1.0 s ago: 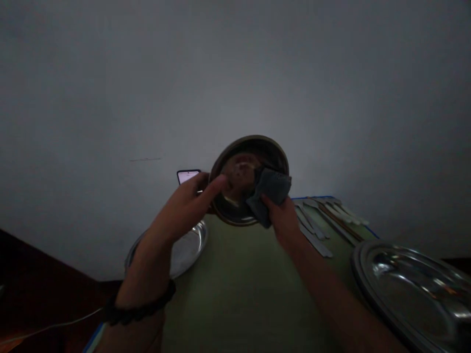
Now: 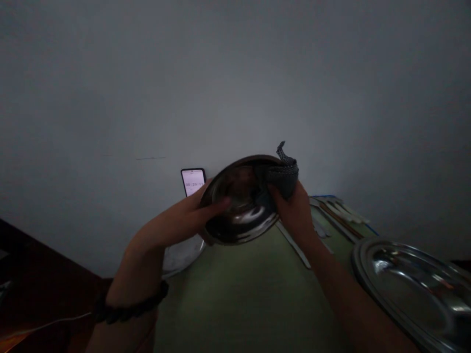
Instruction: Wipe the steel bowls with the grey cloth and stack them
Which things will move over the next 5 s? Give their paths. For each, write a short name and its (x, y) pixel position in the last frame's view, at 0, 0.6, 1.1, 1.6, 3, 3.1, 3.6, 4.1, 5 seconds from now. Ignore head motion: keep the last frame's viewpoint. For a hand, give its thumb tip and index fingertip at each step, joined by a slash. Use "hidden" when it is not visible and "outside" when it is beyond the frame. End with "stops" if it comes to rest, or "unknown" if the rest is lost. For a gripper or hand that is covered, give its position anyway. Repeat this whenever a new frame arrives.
round steel bowl: (243, 199) (275, 212) (250, 194) (250, 188) (236, 217) (236, 216) (233, 183) (251, 214) (242, 177)
grey cloth: (283, 176) (282, 186) (266, 193) (238, 204) (251, 186) (250, 185) (257, 186) (266, 178) (272, 181)
left hand: (231, 198)/(232, 182) (254, 187)/(263, 188) (223, 168)/(241, 177) (220, 172)/(235, 178) (227, 169)/(233, 195) (226, 168)/(233, 195) (197, 180)/(209, 172) (235, 174)/(249, 199) (200, 187)/(209, 179)
right hand: (270, 185)/(278, 179) (265, 191)/(266, 181) (268, 205)/(259, 205) (243, 215)/(232, 212) (239, 205)/(237, 179) (243, 202)/(241, 174) (254, 205)/(265, 175) (256, 199)/(244, 173) (271, 192)/(286, 168)

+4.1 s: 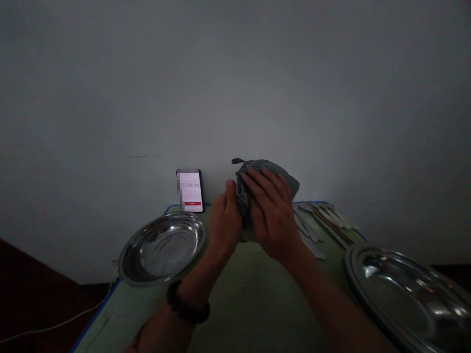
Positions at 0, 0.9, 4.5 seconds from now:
round steel bowl: (249, 218) (239, 180) (223, 181)
left hand: (233, 177)/(247, 203) (196, 189)/(205, 181) (178, 171)/(193, 188)
right hand: (254, 202)/(243, 176) (269, 196)/(283, 173) unknown

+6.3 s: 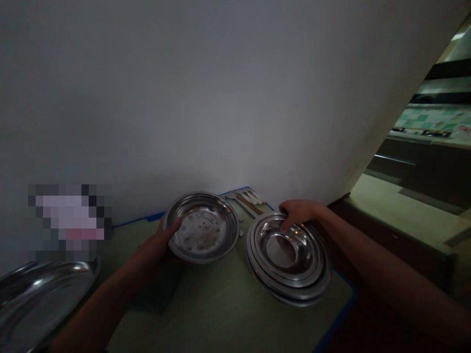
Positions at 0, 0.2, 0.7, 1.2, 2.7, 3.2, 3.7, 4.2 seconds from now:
round steel bowl: (201, 227) (200, 230) (206, 239) hidden hidden hidden hidden hidden
grey cloth: (162, 284) (162, 284) (162, 284) (162, 284) (162, 284) (162, 284) (162, 284) (125, 288)
stack of nested steel bowls: (287, 256) (289, 259) (265, 229) (237, 236) (268, 252) stops
round steel bowl: (40, 306) (40, 306) (40, 306) (40, 306) (36, 319) (43, 301) (37, 319) (89, 244)
left hand: (186, 219)/(188, 219) (184, 221)/(189, 219) (186, 214)/(195, 206) (189, 215)/(204, 212) (80, 301)/(69, 308) outside/(6, 340) (62, 301)/(49, 301) (33, 289)/(63, 265)
right hand: (283, 230)/(282, 221) (281, 224)/(277, 219) (268, 201)/(268, 198) (247, 199)/(248, 201) unknown

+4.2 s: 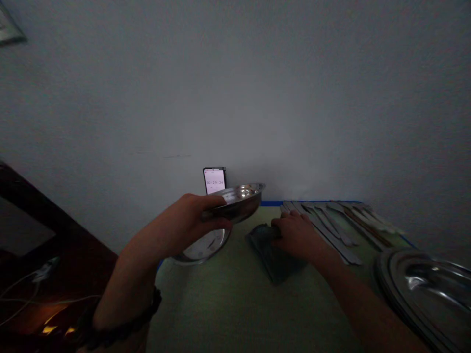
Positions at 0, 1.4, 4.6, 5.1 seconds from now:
grey cloth: (274, 252) (276, 198) (285, 179) (284, 197)
round steel bowl: (231, 204) (271, 189) (296, 217) (289, 244)
left hand: (231, 223)/(234, 214) (240, 190)/(243, 179) (255, 189)/(264, 187) (279, 204)/(287, 199)
right hand: (276, 240)/(275, 233) (298, 190)/(291, 181) (263, 205)/(260, 180) (282, 200)/(275, 190)

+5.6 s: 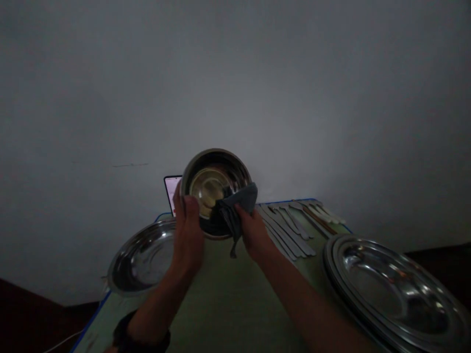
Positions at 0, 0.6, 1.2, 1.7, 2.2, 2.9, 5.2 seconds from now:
grey cloth: (237, 208) (258, 195) (249, 208) (246, 204) (244, 207) (239, 217) (257, 198)
round steel bowl: (216, 193) (233, 232) (222, 196) (220, 235) (212, 191) (221, 198) (219, 201)
right hand: (239, 203)/(235, 206) (253, 197)/(258, 191) (246, 198)/(247, 197) (244, 206)/(251, 203) (240, 200)/(240, 196) (242, 206)/(239, 205) (248, 194)/(250, 192)

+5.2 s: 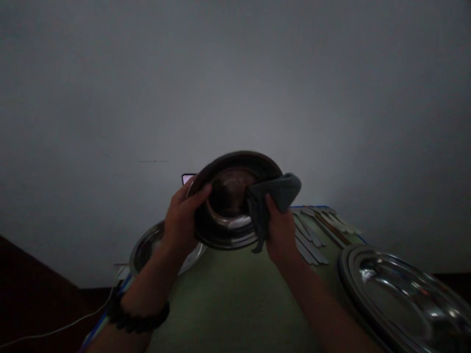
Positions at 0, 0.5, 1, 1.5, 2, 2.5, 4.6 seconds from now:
grey cloth: (271, 199) (268, 196) (257, 202) (256, 210) (262, 204) (273, 207) (250, 204)
round steel bowl: (235, 200) (230, 204) (238, 192) (254, 207) (271, 226) (273, 224) (231, 192)
right hand: (264, 195)/(263, 194) (262, 196)/(263, 190) (255, 202)/(269, 199) (259, 213)/(260, 214) (250, 202)/(246, 199) (257, 193)/(266, 192) (249, 236)/(241, 217)

